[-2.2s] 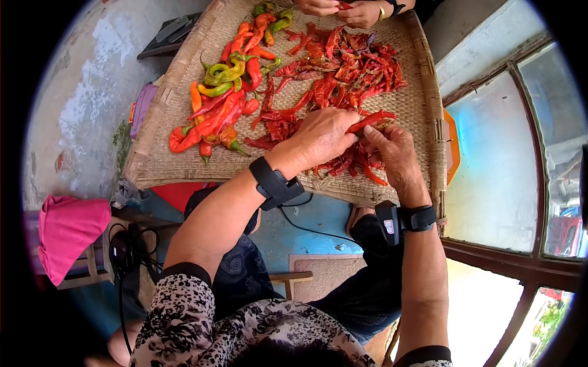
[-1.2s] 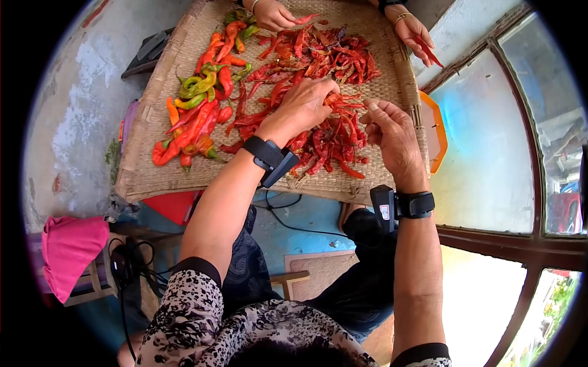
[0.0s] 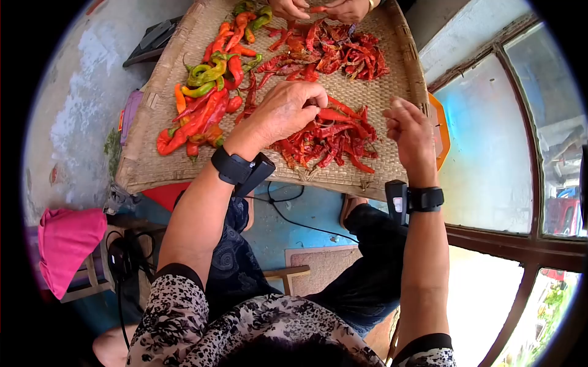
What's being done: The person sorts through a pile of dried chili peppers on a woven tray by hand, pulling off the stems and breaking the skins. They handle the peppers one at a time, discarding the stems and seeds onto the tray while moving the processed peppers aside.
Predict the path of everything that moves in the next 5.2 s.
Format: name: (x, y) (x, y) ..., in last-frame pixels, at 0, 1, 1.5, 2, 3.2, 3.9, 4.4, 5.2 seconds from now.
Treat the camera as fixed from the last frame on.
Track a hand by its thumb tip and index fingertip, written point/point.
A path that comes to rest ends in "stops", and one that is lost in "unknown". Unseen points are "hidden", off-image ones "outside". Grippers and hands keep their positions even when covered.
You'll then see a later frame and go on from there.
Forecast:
small brownish dried chili: hidden hidden (348, 97) (433, 95) hidden hidden hidden hidden
left hand: (314, 104)/(318, 101) (316, 108)/(320, 101) (287, 68)/(286, 51) (302, 78)/(301, 74) (330, 86)/(329, 75) (333, 87)/(330, 80) (330, 69)/(325, 64) (319, 72)/(318, 59)
right hand: (397, 99)/(389, 100) (392, 93)/(385, 94) (352, 108)/(357, 107) (438, 96)/(433, 96) (453, 106)/(445, 105) (368, 106)/(367, 99) (388, 100)/(395, 88) (410, 92)/(401, 91)

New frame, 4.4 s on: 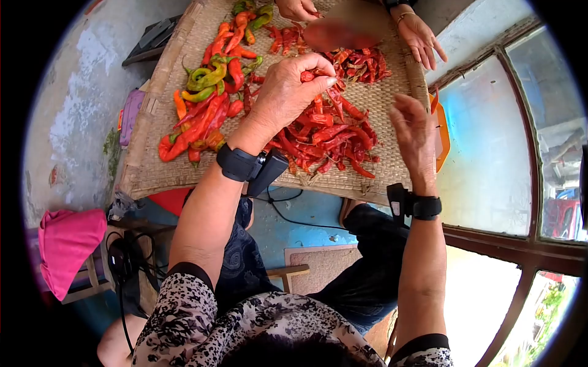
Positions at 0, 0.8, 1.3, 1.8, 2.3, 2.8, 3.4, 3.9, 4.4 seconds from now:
long red chili pepper: (351, 108) (351, 108) (332, 106) (368, 113) (341, 120) hidden hidden hidden hidden
bright red chili pepper: (310, 75) (304, 76) (298, 73) (308, 74) (321, 78) (333, 83) (327, 68) (323, 66) (353, 100)
thin dried chili pepper: hidden hidden hidden (409, 93) (374, 92) hidden hidden hidden hidden
left hand: (332, 78)/(327, 72) (321, 79)/(320, 67) (307, 73)/(310, 61) (320, 75)/(319, 67) (349, 121)/(357, 104) (331, 90)/(326, 80) (329, 75)/(323, 64) (325, 76)/(318, 74) (352, 106)/(348, 101)
right hand: (389, 108)/(396, 95) (411, 100)/(402, 98) (357, 122)/(353, 113) (407, 103)/(402, 109) (372, 105)/(366, 110) (449, 111)/(444, 107) (358, 120)/(352, 127) (463, 124)/(448, 116) (345, 126)/(344, 129)

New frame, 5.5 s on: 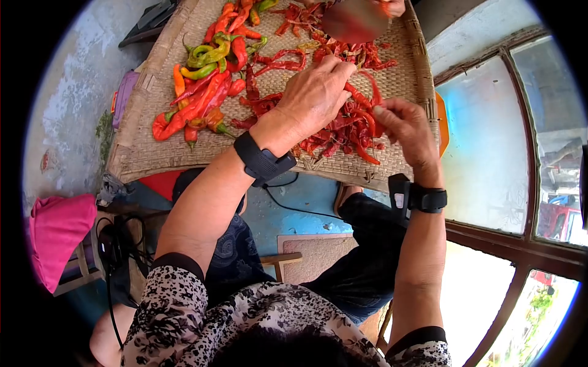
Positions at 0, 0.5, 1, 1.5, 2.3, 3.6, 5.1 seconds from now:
slender red chili pepper: (359, 97) (364, 92) (364, 92) (338, 80) hidden hidden hidden
left hand: (345, 91)/(350, 76) (370, 153)/(379, 139) (303, 94)/(314, 90) (313, 91)/(318, 82) (329, 110)/(336, 101) (310, 96)/(318, 95) (320, 91)/(318, 87)
right hand: (375, 105)/(373, 111) (459, 111)/(449, 107) (363, 95)/(367, 90) (363, 98)/(363, 95) (374, 101)/(373, 96) (397, 96)/(399, 90) (340, 128)/(341, 121)

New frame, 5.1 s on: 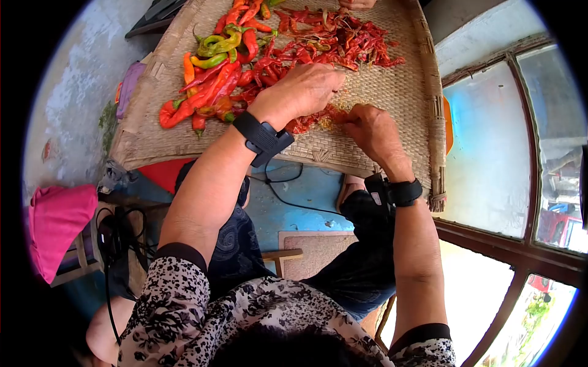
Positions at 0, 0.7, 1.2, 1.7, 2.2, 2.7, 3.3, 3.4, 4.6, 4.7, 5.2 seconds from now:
thin dried red chili: hidden hidden hidden (329, 79) (351, 84) (463, 109) hidden hidden hidden hidden hidden
small red chili pepper: hidden hidden hidden hidden hidden hidden (328, 78) (329, 79) (467, 107) hidden hidden
curved orange-red chili: hidden hidden hidden hidden hidden hidden hidden hidden (352, 67) (356, 68) (429, 77)
left hand: (331, 86)/(329, 82) (360, 73)/(355, 73) (313, 98)/(317, 91) (311, 90)/(309, 87) (342, 80)/(339, 79) (331, 64)/(331, 60) (313, 83)/(312, 73) (312, 86)/(313, 75) (344, 73)/(341, 69) (350, 76)/(347, 71) (325, 97)/(328, 87)
right hand: (349, 123)/(350, 117) (385, 91)/(386, 84) (460, 95)/(449, 93) (331, 110)/(335, 95) (330, 96)/(337, 104) (451, 90)/(442, 92) (443, 87)/(430, 83) (463, 95)/(447, 88) (468, 101)/(454, 96) (450, 95)/(434, 92) (419, 86)/(412, 92)

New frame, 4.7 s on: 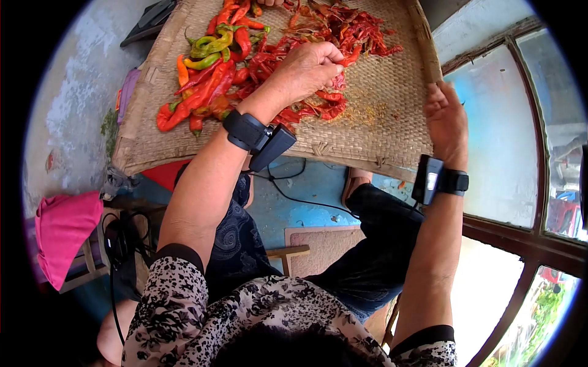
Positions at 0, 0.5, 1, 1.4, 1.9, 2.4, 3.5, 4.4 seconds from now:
curved orange-red chili: (350, 58) (425, 62) hidden hidden hidden hidden hidden hidden
dried red chili with stem: hidden hidden hidden (363, 90) (466, 108) hidden hidden hidden
left hand: (344, 67)/(341, 62) (321, 89)/(323, 79) (314, 91)/(314, 86) (351, 97)/(348, 87) (323, 104)/(318, 99) (352, 83)/(345, 81) (349, 86)/(342, 82) (365, 76)/(360, 73)
right hand: (450, 81)/(433, 79) (417, 72)/(410, 79) (446, 81)/(436, 76) (363, 82)/(365, 88) (474, 99)/(484, 104) (365, 82)/(362, 85) (350, 86)/(349, 84) (357, 92)/(360, 89)

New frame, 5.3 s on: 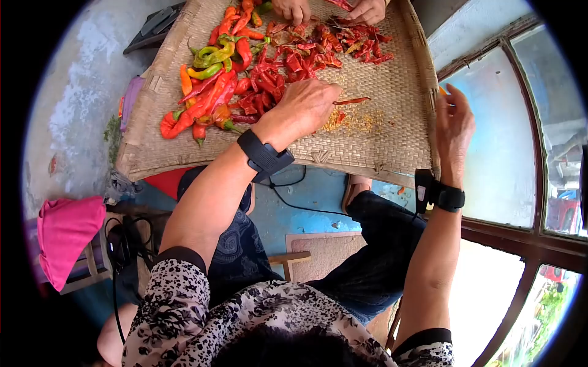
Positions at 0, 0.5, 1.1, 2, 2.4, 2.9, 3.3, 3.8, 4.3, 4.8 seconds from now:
thin dark red chili: (351, 101) (412, 75) hidden hidden hidden hidden hidden hidden hidden hidden
pointed red chili pepper: hidden hidden hidden hidden (348, 91) (450, 78) hidden hidden hidden hidden
wrinkled orange dried chili: hidden hidden (290, 131) (290, 131) (290, 131) (290, 131) (290, 131) (322, 83) (356, 88) (472, 110)
left hand: (327, 99)/(326, 96) (292, 93)/(296, 73) (283, 96)/(291, 86) (322, 95)/(317, 86) (332, 80)/(339, 75) (283, 104)/(282, 93) (269, 119)/(276, 108) (310, 91)/(311, 81) (333, 104)/(330, 91) (337, 119)/(333, 102)
right hand: (437, 95)/(446, 85) (415, 87)/(411, 89) (407, 89)/(413, 75) (444, 80)/(435, 81) (430, 92)/(439, 83) (453, 84)/(452, 84) (419, 91)/(422, 84) (339, 107)/(342, 102) (355, 87)/(354, 96) (473, 106)/(477, 107)

